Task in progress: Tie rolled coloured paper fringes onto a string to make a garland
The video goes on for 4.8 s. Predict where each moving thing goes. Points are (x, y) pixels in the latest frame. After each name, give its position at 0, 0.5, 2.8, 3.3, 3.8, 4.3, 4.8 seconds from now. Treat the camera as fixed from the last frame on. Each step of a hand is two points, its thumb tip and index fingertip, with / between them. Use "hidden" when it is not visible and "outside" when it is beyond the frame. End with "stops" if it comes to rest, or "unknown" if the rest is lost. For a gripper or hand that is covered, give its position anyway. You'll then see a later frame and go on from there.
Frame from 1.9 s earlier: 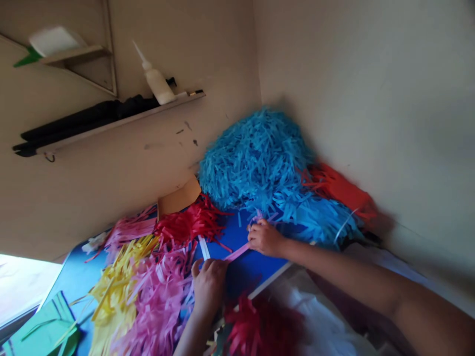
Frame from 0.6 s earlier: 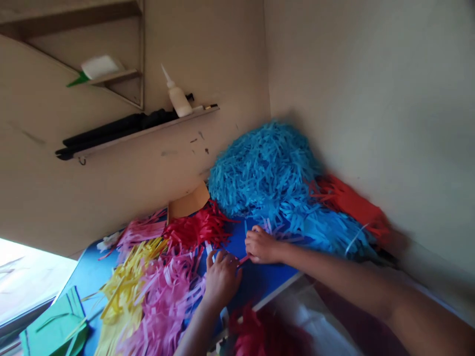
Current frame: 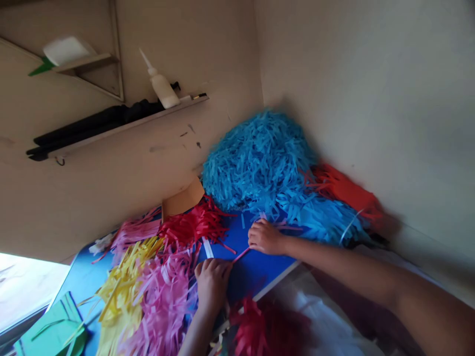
pink paper fringe: (240, 255) (241, 254) hidden (247, 351) (251, 340) outside outside
small clump of blue paper strips: hidden hidden hidden (236, 242) (243, 267) stops
right hand: (250, 247)/(251, 246) (253, 241)/(253, 244) (242, 214)/(244, 210) (251, 252)/(244, 253) (262, 216)/(260, 216) (252, 324)/(257, 319) (262, 333)/(260, 327)

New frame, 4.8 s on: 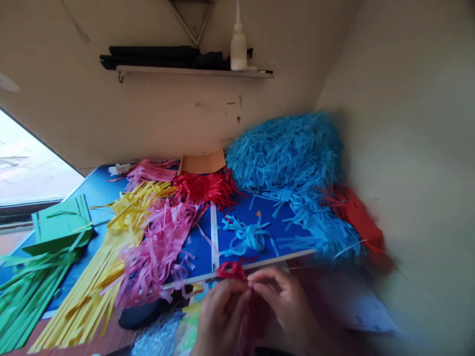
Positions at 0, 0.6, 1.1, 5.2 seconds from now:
pink paper fringe: (246, 312) (252, 314) (252, 322) hidden
white garland string: (347, 248) (350, 249) (350, 249) (299, 286)
left hand: (248, 290)/(249, 293) (253, 293)/(255, 299) (258, 300)/(255, 299) unknown
right hand: (253, 286)/(251, 283) (260, 294)/(256, 285) (261, 294)/(261, 297) (405, 257)/(405, 261)

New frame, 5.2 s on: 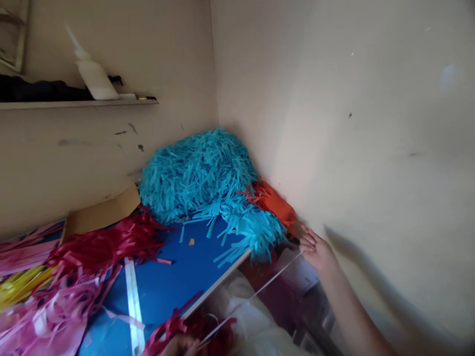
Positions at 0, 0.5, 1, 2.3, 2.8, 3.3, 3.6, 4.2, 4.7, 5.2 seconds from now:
yellow paper fringe: (22, 284) (22, 284) (22, 284) (22, 284) (22, 284) (22, 284) outside outside outside outside
white garland string: (254, 295) (212, 316) (198, 347) (230, 272) (237, 268) hidden hidden hidden hidden hidden
right hand: (301, 225)/(302, 228) (231, 294)/(231, 310) (193, 353)/outside (273, 213)/(267, 223) unknown

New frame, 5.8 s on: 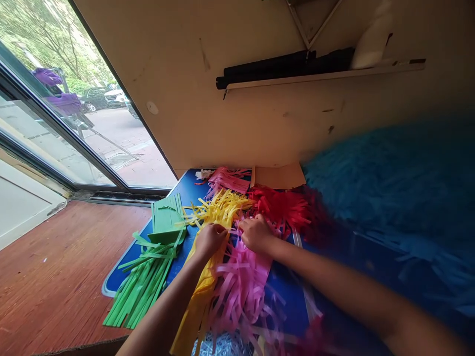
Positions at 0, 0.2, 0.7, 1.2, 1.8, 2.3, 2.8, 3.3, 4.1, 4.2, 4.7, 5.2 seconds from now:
yellow paper fringe: (220, 227) (221, 227) (219, 229) (218, 227) (200, 216) (195, 175) (250, 233) (325, 255) (367, 294) (365, 290) (360, 285) (359, 284)
left hand: (227, 230)/(223, 233) (226, 226)/(223, 226) (210, 214)/(213, 214) (220, 231)/(213, 226) (174, 213)/(171, 218) (188, 155)/(194, 158) (234, 243)/(235, 226) (303, 286)/(312, 271) (330, 298)/(336, 302) (327, 287)/(327, 298) (325, 267)/(317, 275) (327, 269)/(319, 270)
right hand: (242, 232)/(241, 231) (242, 235)/(240, 232) (236, 236)/(232, 227) (221, 222)/(223, 228) (213, 259)/(215, 247) (214, 250)/(214, 244) (236, 258)/(227, 238) unknown

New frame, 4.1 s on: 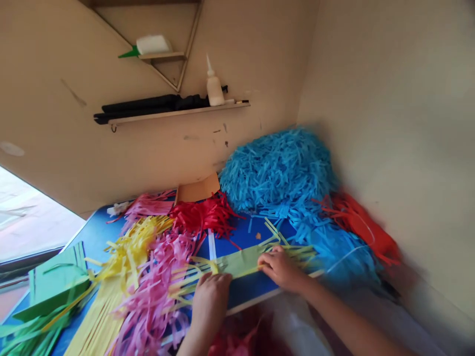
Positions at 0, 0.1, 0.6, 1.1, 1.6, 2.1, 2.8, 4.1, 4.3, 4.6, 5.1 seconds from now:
yellow paper fringe: (242, 262) (241, 260) (243, 260) (242, 259) (244, 257) (241, 252) stops
left hand: (227, 279)/(235, 280) (225, 272)/(229, 280) (227, 256)/(225, 265) (228, 257)/(225, 261) (237, 273)/(241, 264) (228, 260)/(232, 261) (227, 253)/(229, 254) (223, 254)/(222, 260) (225, 256)/(229, 256) (232, 256)/(236, 255) (226, 260)/(233, 259)
right hand: (261, 265)/(258, 267) (257, 257)/(258, 262) (255, 248)/(257, 252) (255, 247)/(257, 250) (259, 257)/(253, 252) (254, 251)/(254, 252) (252, 243)/(255, 241) (252, 242)/(254, 243) (250, 244)/(250, 244) (245, 247)/(247, 249) (247, 247)/(247, 252)

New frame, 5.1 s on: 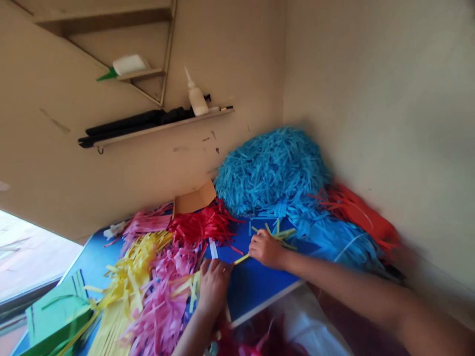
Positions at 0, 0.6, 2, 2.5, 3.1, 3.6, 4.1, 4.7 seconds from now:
yellow paper fringe: (241, 259) (243, 258) (269, 355) (257, 354) (246, 353) outside outside outside
white garland string: (349, 244) (349, 244) hidden hidden hidden (332, 268) stops
left hand: (230, 268)/(237, 266) (228, 265)/(227, 269) (254, 351)/(262, 343) unknown
right hand: (249, 252)/(250, 256) (255, 247)/(257, 248) (260, 345)/(262, 339) (239, 252)/(237, 256) (245, 274)/(245, 274) (272, 326)/(272, 319) (275, 326)/(276, 319) (279, 348)/(283, 344)

